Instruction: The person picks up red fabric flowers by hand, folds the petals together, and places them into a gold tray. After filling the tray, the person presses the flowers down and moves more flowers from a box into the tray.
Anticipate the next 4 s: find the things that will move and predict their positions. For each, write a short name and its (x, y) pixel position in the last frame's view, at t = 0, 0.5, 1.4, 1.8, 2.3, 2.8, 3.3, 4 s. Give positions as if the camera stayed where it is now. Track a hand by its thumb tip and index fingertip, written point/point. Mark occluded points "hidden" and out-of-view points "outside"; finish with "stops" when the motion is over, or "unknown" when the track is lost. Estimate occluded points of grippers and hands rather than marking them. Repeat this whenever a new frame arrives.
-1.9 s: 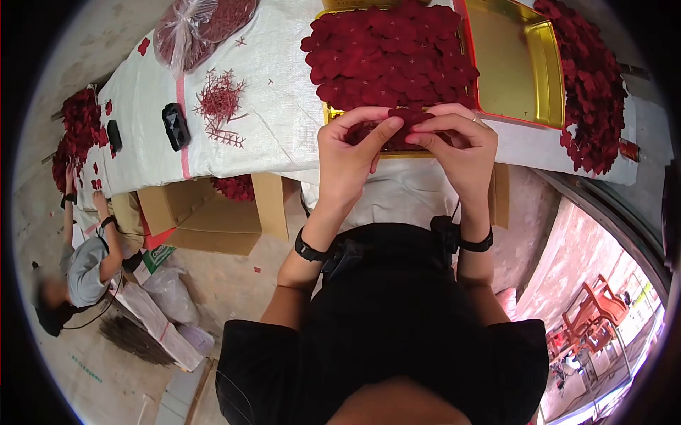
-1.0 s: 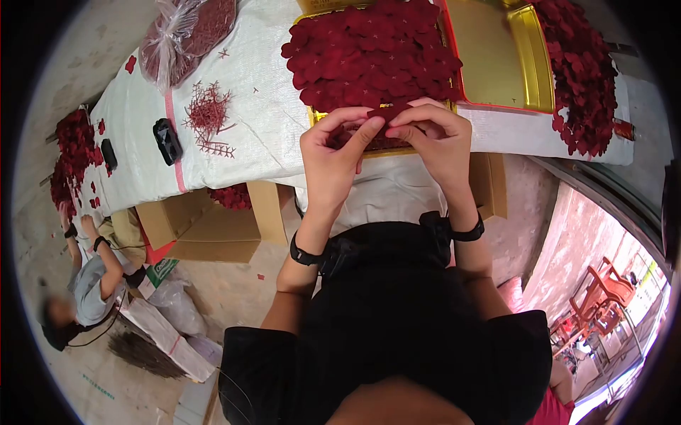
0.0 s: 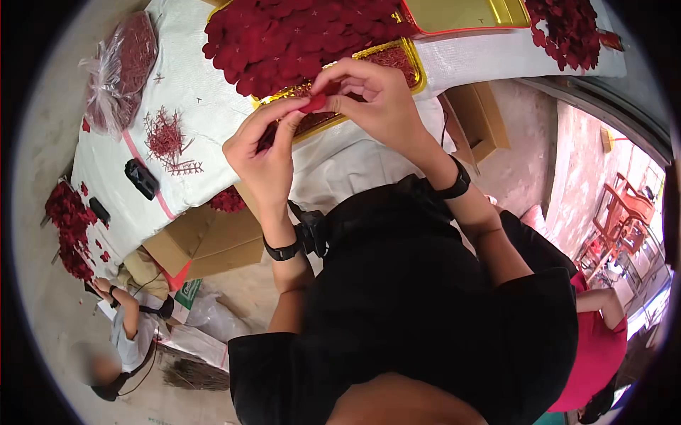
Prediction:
red fabric flower: (314, 103) (316, 105) (384, 4) hidden hidden hidden hidden hidden
red fabric flower: hidden hidden hidden (297, 106) (306, 104) (315, 90) (308, 88) (292, 92)
red fabric flower: (267, 136) (268, 130) (273, 116) (283, 108) (279, 119) (266, 112) (265, 115) (250, 120)
left hand: (296, 112)/(296, 100) (296, 111)/(298, 101) (255, 83)/(279, 71) (262, 89)/(272, 70) (283, 94)/(284, 76) (293, 89)/(284, 81) (291, 87)/(282, 75) (281, 94)/(258, 84)
right hand: (323, 103)/(317, 82) (323, 97)/(320, 94) (385, 17)/outside (314, 128)/(310, 95) (321, 94)/(308, 77) (338, 90)/(334, 64) (352, 107)/(337, 99) (343, 102)/(341, 87)

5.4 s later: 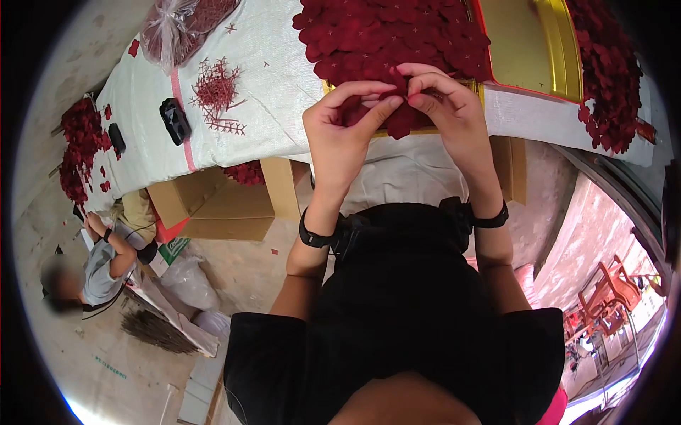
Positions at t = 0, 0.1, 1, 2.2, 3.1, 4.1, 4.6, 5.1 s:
red fabric flower: (400, 104) (400, 104) (403, 112) (374, 98) (389, 100) (399, 97) (399, 95) (400, 104)
red fabric flower: (353, 110) (354, 111) (354, 126) (319, 111) (335, 112) (344, 115) (341, 114) (337, 123)
left hand: (394, 103)/(387, 87) (394, 103)/(389, 87) (392, 106)/(376, 95) (360, 98)/(333, 88) (384, 100)/(350, 92) (392, 106)/(360, 94) (388, 109)/(359, 106) (377, 113)/(356, 118)
right hand: (411, 98)/(405, 91) (411, 96)/(407, 91) (404, 95)/(436, 102) (417, 111)/(415, 102) (407, 112)/(419, 88) (411, 108)/(429, 90) (417, 102)/(440, 109) (414, 100)/(432, 94)

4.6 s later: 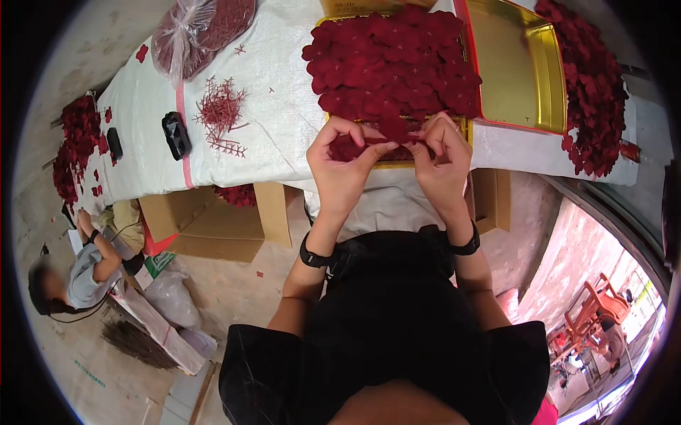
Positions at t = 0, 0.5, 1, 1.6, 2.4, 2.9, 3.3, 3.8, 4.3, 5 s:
red fabric flower: (398, 133) (399, 141) (393, 122) (442, 59) hidden hidden hidden hidden hidden hidden
red fabric flower: (345, 148) (342, 156) (343, 138) (341, 136) (370, 145) (399, 140) (385, 131) (394, 131) (407, 130) (416, 125)
left hand: (387, 145)/(362, 141) (378, 149)/(360, 153) (388, 135)/(358, 135) (370, 123)/(359, 122) (348, 114)/(376, 82) (387, 141)/(385, 129) (374, 133)/(369, 121) (387, 135)/(381, 127) (393, 131)/(390, 122) (408, 142)/(405, 123)
right hand: (413, 139)/(434, 147) (411, 138)/(428, 134) (399, 131)/(402, 88) (441, 57)/(452, 40) (384, 153)/(385, 123) (421, 148)/(422, 137) (424, 151)/(428, 141) (428, 148)/(426, 135) (428, 141)/(426, 128) (421, 137)/(422, 125)

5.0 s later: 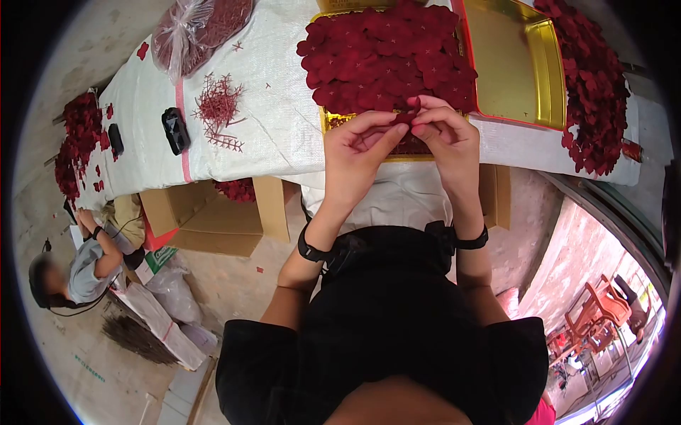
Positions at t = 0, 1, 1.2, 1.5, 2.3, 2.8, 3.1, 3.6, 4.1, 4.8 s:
red fabric flower: (408, 117) (414, 116) (397, 111) (369, 71) hidden hidden hidden hidden hidden hidden
left hand: (399, 134)/(396, 116) (395, 130)/(402, 119) (383, 120)/(384, 108) (341, 94)/(336, 74) (377, 69)/(373, 29) (378, 69)/(373, 28) (380, 69)/(372, 20) (422, 82)/(433, 49) (431, 87)/(444, 47) (360, 120)/(349, 66)
right hand: (412, 129)/(414, 117) (411, 123)/(450, 134) (404, 112)/(431, 115) (383, 73)/(390, 56) unknown

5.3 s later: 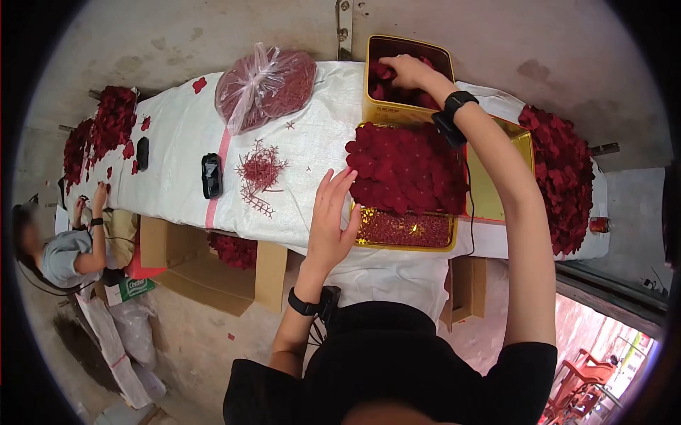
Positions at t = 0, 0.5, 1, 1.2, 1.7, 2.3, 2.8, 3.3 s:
handful of red fabric petals: (385, 72) (417, 60) (420, 45) (429, 40) (413, 178) (403, 206) (392, 206) (401, 215)
left hand: (355, 207)/(354, 175) (367, 207)/(366, 174) (387, 207)/(387, 172) (396, 189)/(392, 159) (392, 158)/(413, 145) (394, 188)/(417, 186) (391, 184)/(401, 191) (387, 185)/(400, 192)
right hand: (392, 86)/(380, 61) (429, 68)/(417, 49) (428, 53)/(416, 45) (434, 51)/(420, 40) (416, 191)/(410, 162) (412, 222)/(411, 189) (403, 230)/(402, 185) (417, 211)/(408, 191)

